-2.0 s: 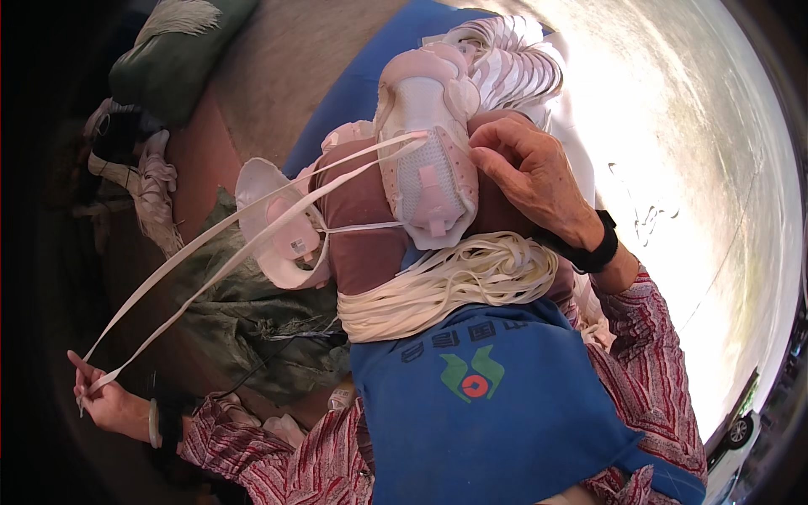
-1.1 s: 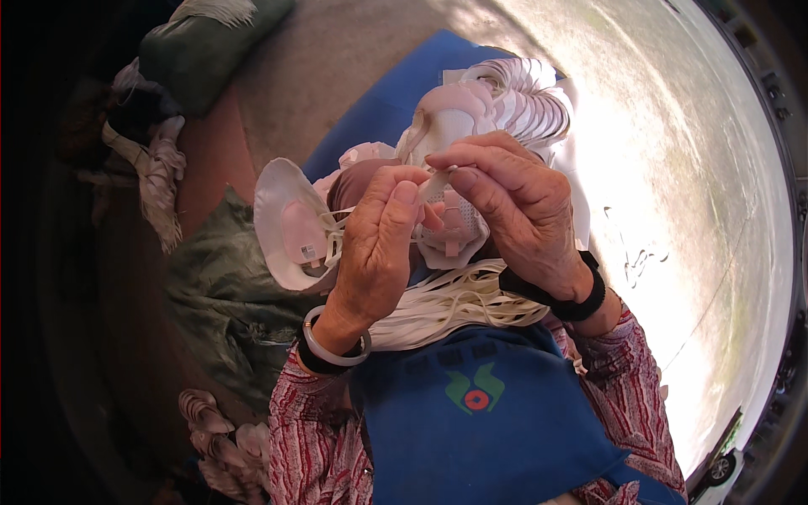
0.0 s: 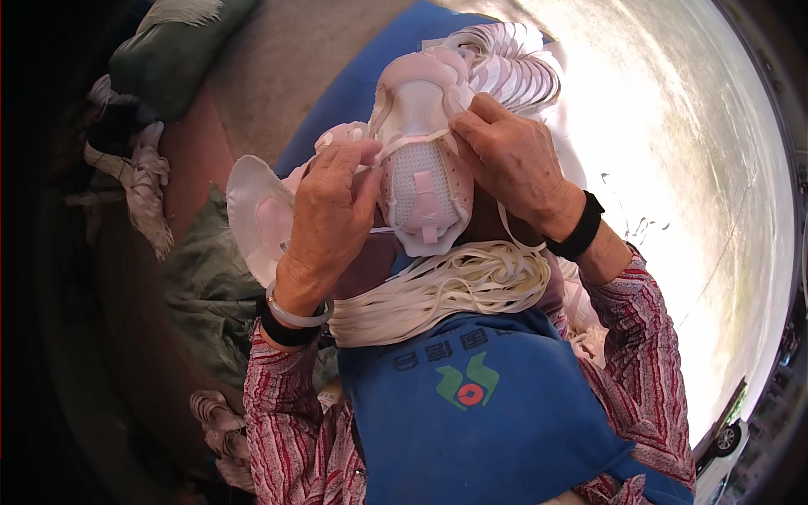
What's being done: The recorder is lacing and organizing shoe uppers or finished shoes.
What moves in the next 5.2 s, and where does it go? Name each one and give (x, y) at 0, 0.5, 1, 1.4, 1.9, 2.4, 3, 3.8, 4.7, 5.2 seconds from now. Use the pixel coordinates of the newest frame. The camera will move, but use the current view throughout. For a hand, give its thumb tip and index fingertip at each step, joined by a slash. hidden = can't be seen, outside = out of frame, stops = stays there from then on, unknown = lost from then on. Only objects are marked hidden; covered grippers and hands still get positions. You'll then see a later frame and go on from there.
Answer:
white flat shoelace: (417, 138) (421, 139) (416, 143) (412, 142) (418, 140) (420, 135) (427, 139) (438, 135) (430, 153) (421, 142)
pink and white shoe upper: (423, 151) (423, 151) (417, 159) (418, 157) (421, 155) (421, 153) (430, 156) (438, 152) (428, 155) (442, 145)
left hand: (375, 165)/(375, 147) (374, 182)/(379, 178) (375, 167)/(375, 163) (374, 150)/(371, 146) (380, 141)/(380, 138) (391, 145)/(382, 131) (423, 164)/(401, 119) (434, 151)/(423, 138) (396, 163)/(387, 126) (401, 155)/(412, 133)
right hand: (458, 141)/(457, 125) (478, 156)/(473, 147) (466, 144)/(464, 137) (461, 137)/(462, 130) (459, 135)/(462, 143) (453, 146)/(464, 131) (467, 161)/(456, 128) (464, 161)/(460, 139) (407, 238)/(404, 228) (436, 159)/(444, 148)

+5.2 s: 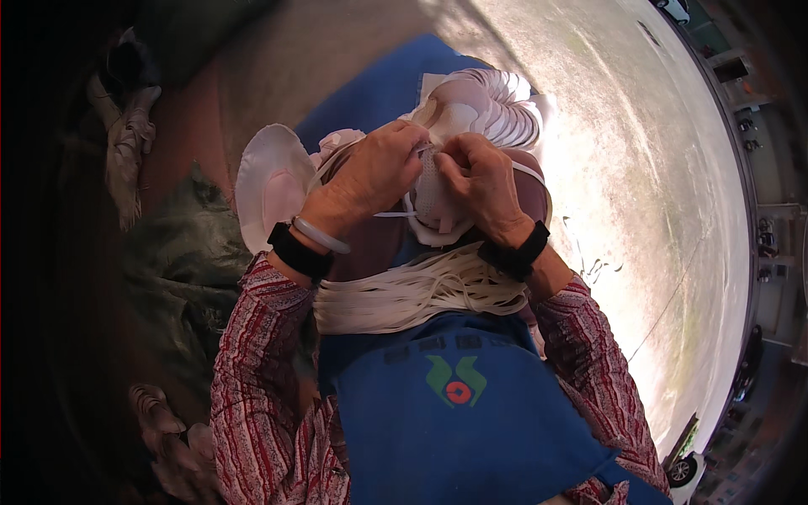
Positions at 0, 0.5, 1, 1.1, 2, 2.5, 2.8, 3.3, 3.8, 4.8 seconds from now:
white flat shoelace: (431, 146) (432, 145) (427, 147) (430, 137) (422, 132) (520, 184) (532, 201) (467, 144) (461, 161) (391, 123)
left hand: (411, 154)/(424, 138) (416, 152)/(423, 134) (415, 148)/(423, 136) (417, 150)/(423, 133) (413, 227)/(414, 167) (438, 178)/(459, 209) (475, 149)/(505, 169) (466, 246)/(461, 275) (436, 181)/(452, 202) (257, 97)/(279, 117)
right hand: (441, 163)/(448, 156) (436, 153)/(447, 153) (431, 157)/(442, 152) (430, 154)/(441, 151) (456, 116)/(453, 140) (773, 394)/(763, 389) (771, 395)/(765, 390) (549, 202)/(542, 192) (452, 271)/(456, 266) (479, 228)/(463, 237)

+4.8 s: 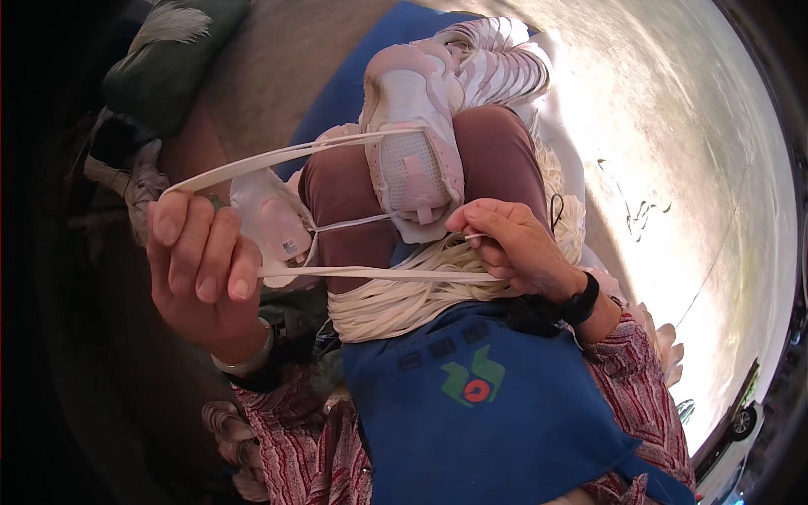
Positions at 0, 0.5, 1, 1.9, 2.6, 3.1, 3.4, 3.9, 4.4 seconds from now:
white flat shoelace: (297, 151) (413, 181) (412, 173) (419, 130) (417, 130) (412, 136) stops
left hand: (157, 204)/(165, 230) (444, 376)/(435, 390) (387, 238)/(414, 253) (133, 351)/(132, 332) (366, 177)/(369, 180) (361, 162)/(361, 155) (361, 149)/(362, 145) (366, 145)/(368, 148) (383, 144)/(379, 141)
right hand: (465, 218)/(450, 232) (419, 172)/(389, 181) (429, 206)/(424, 201) (558, 96)/(557, 95) (501, 188)/(500, 179) (520, 189)/(509, 168) (491, 195)/(484, 185) (467, 138)/(468, 135) (454, 133)/(456, 128)

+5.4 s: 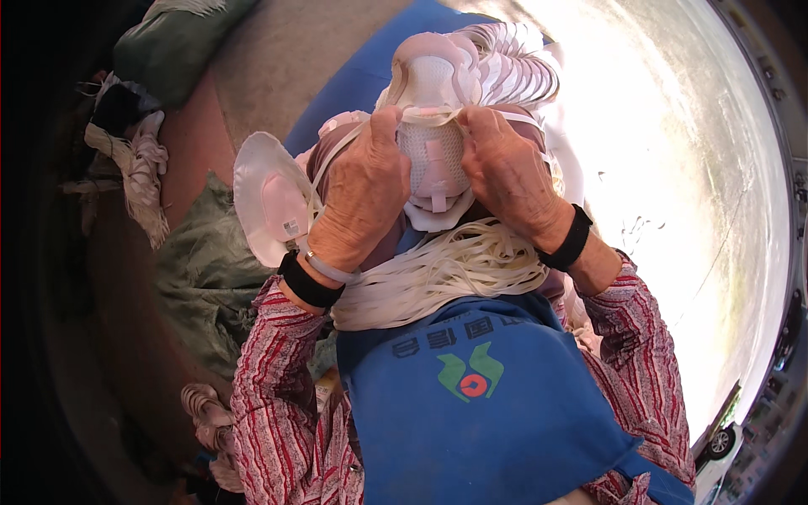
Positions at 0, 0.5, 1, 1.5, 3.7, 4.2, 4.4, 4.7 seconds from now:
white flat shoelace: (429, 119) (441, 118) (404, 123) (390, 129) (430, 131) (425, 127) (425, 119) (431, 130)
left hand: (393, 152)/(402, 114) (404, 137)/(414, 124) (432, 187)/(430, 177) (469, 289)/(471, 272) (404, 163)/(403, 138) (406, 161)/(418, 131) (408, 153)/(414, 127) (412, 197)/(405, 197)
right hand: (469, 144)/(467, 126) (472, 148)/(467, 124) (462, 144)/(462, 128) (452, 192)/(443, 188) (455, 180)/(433, 144) (452, 167)/(435, 128) (450, 153)/(437, 112) (464, 170)/(455, 126)

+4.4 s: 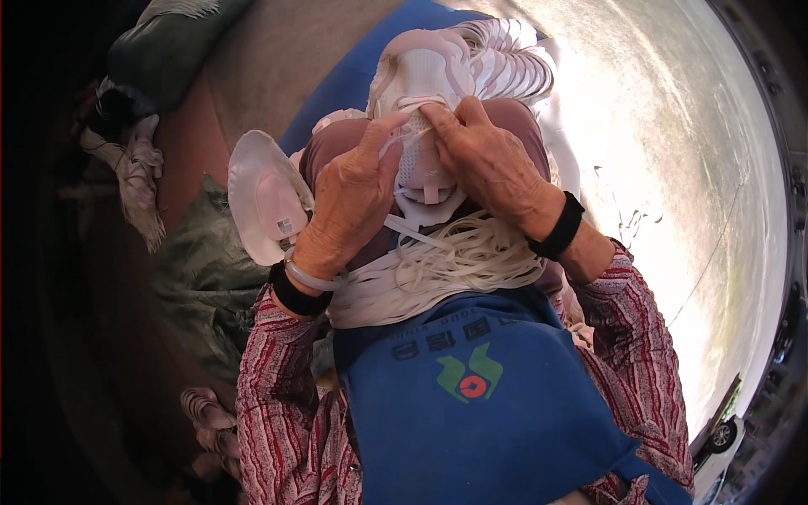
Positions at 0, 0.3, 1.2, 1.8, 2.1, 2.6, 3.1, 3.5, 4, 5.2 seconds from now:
white flat shoelace: (417, 111) (423, 122) (426, 127) (412, 149) (410, 144) (417, 128) (407, 127) (413, 138) (428, 131) (418, 133)
left hand: (400, 146)/(405, 119) (404, 191)/(397, 191) (438, 280)/(427, 300) (303, 252)/(322, 283) (365, 233)/(379, 271) (437, 312)/(418, 313) (393, 311)/(409, 338) (249, 262)/(265, 298) (135, 297)/(139, 301) (356, 142)/(356, 140)
right hand: (443, 146)/(429, 104) (458, 163)/(448, 117) (423, 202)/(403, 214) (441, 205)/(433, 227) (415, 286)/(415, 279) (405, 204)/(417, 214) (439, 182)/(425, 194) (474, 151)/(463, 174) (535, 104)/(534, 123) (528, 166)/(528, 157)

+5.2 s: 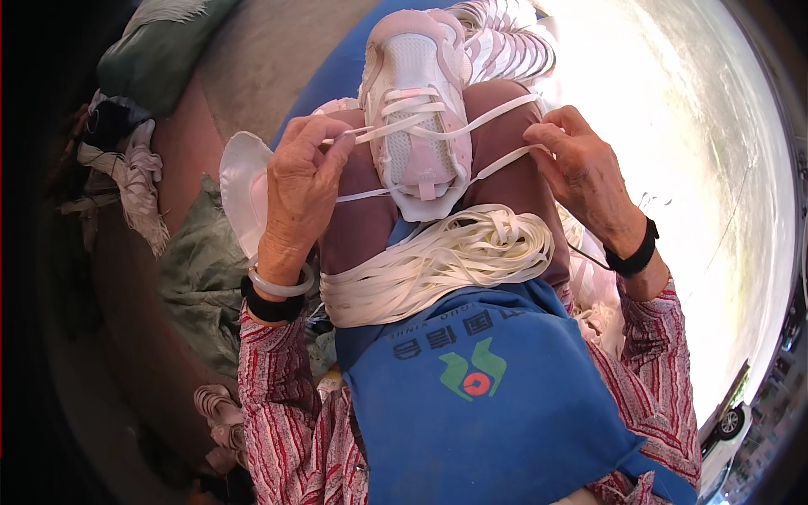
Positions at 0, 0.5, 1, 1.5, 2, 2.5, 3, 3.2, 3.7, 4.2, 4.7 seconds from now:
white flat shoelace: (414, 121) (414, 123) (415, 117) (416, 113) (418, 115) (419, 112) (425, 105) (414, 102) (416, 96) (411, 100) (404, 98)
left hand: (349, 133)/(349, 131) (366, 163)/(374, 174) (353, 154)/(366, 171) (362, 147)/(374, 150) (364, 148)/(375, 155) (366, 124)/(375, 130) (381, 126)/(377, 126) (386, 144)/(369, 118) (381, 143)/(378, 111) (383, 137)/(372, 111) (380, 135)/(377, 111)
right hand: (535, 153)/(534, 143) (493, 150)/(484, 131) (516, 103)/(508, 85) (501, 154)/(503, 147) (476, 124)/(474, 118) (469, 119)/(468, 117) (461, 151)/(465, 111) (468, 141)/(469, 105) (469, 129)/(460, 110) (419, 171)/(416, 165) (403, 138)/(398, 122)

